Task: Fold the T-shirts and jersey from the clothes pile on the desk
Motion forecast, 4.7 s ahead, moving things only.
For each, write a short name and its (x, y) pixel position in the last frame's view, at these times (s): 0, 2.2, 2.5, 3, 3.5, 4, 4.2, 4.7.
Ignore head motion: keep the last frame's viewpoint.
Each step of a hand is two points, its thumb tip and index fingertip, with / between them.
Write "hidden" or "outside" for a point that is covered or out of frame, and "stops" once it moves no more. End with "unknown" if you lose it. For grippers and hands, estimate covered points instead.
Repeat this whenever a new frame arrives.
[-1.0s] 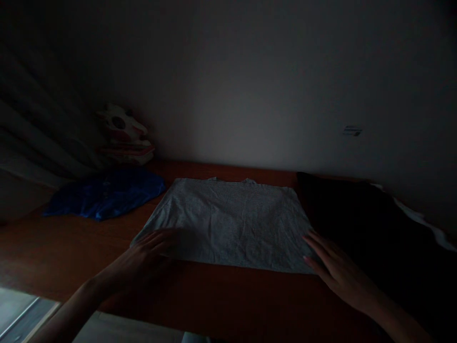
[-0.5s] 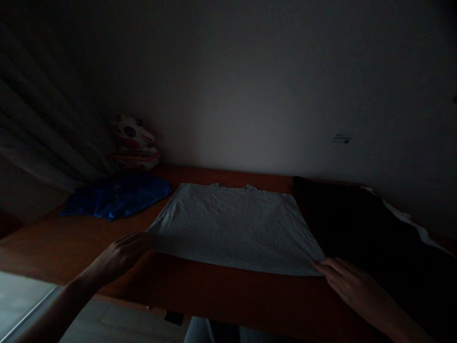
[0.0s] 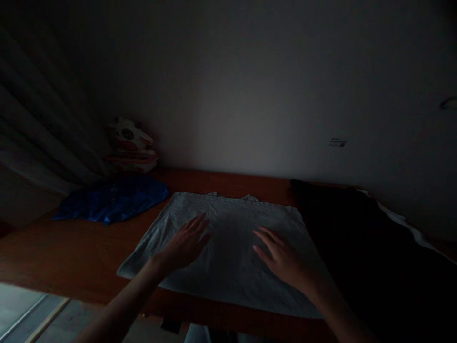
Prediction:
grey T-shirt: (232, 252) (252, 247) (448, 253) (337, 229) stops
left hand: (208, 237)/(212, 221) (213, 179)/(212, 173) (306, 141)/(297, 136) (296, 211)/(296, 210) (225, 215)/(225, 218) (222, 215)/(223, 214) (220, 214)/(222, 213) (171, 204)/(159, 198)
right hand: (256, 247)/(252, 232) (318, 236)/(321, 237) outside (421, 274)/(424, 277) (273, 219)/(273, 219) (261, 211)/(260, 213) stops

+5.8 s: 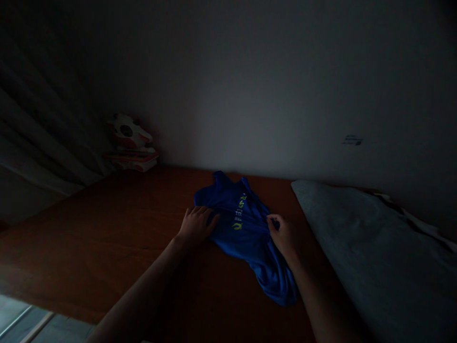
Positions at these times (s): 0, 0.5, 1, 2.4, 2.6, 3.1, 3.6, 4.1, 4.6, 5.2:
blue marathon jersey: (244, 232) (244, 235) (236, 238) (237, 243) (236, 249) (229, 241) (228, 226) (235, 215) (244, 210) (244, 203)
left hand: (218, 217)/(214, 214) (229, 231)/(229, 215) (234, 203)/(237, 208) unknown
right hand: (268, 219)/(266, 218) (274, 221)/(276, 224) (249, 228)/(251, 226) (278, 215)/(274, 204) (271, 222)/(269, 207) (288, 216)/(282, 216) (260, 220)/(264, 227) (258, 221)/(260, 223) (270, 215)/(278, 208) (275, 213)/(275, 206)

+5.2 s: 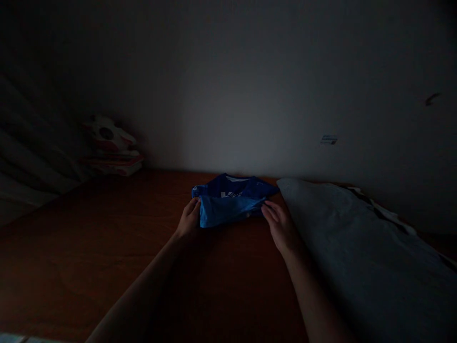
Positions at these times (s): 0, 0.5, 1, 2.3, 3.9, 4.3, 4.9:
blue marathon jersey: (232, 203) (232, 206) (231, 219) (228, 246) stops
left hand: (205, 201)/(205, 205) (216, 218)/(215, 222) (196, 209)/(195, 216) (208, 208)/(208, 208) (207, 217)/(208, 207) (196, 204)/(199, 196) (204, 202)/(204, 197)
right hand: (261, 211)/(261, 204) (256, 219)/(266, 200) (273, 208)/(271, 224) (259, 213)/(262, 233) (251, 207)/(253, 206) (297, 184)/(299, 183) (260, 215)/(262, 210)

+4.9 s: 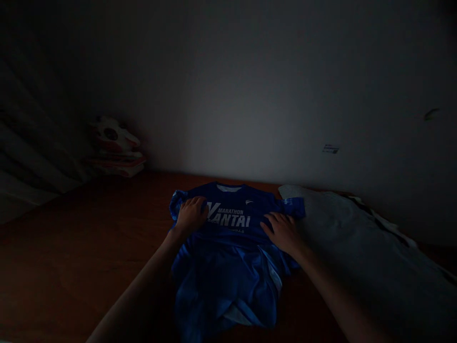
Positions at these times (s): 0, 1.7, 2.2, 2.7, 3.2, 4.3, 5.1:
blue marathon jersey: (228, 252) (227, 264) (226, 261) (225, 274) (228, 265) (225, 265) (226, 262)
right hand: (263, 222)/(264, 216) (334, 333)/(321, 301) (313, 276)/(306, 258) (298, 321)/(298, 315) (233, 234)/(231, 233) (233, 232)/(230, 232) (229, 241)/(234, 225)

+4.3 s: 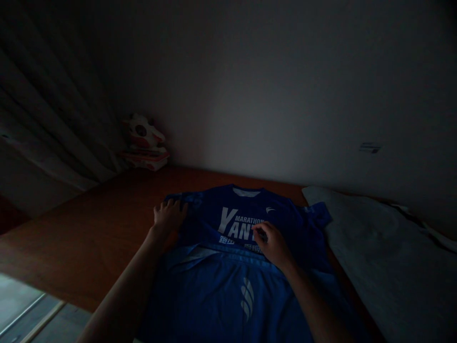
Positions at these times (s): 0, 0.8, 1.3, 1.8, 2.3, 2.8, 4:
right hand: (255, 230)/(252, 231) (250, 239)/(255, 223) (245, 246)/(249, 228) (235, 270)/(230, 267) (255, 225)/(251, 229) (242, 212)/(247, 214) (237, 218)/(233, 213)

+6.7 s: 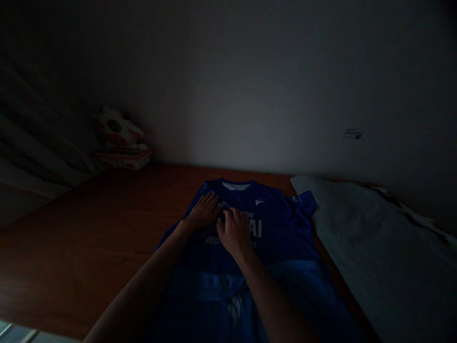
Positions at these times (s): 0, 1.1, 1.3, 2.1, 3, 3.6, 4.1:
blue marathon jersey: (244, 259) (225, 254) (225, 254) (224, 257) stops
left hand: (218, 207)/(219, 198) (236, 211)/(234, 200) (257, 223)/(260, 214) (254, 220)/(254, 219) (244, 204)/(247, 200) (245, 211)/(245, 203) (242, 209)/(244, 205)
right hand: (220, 219)/(223, 212) (300, 202)/(306, 202) (289, 203)/(294, 205) (300, 213)/(297, 205) (265, 236)/(264, 214) (273, 240)/(270, 238) (278, 229)/(275, 222)

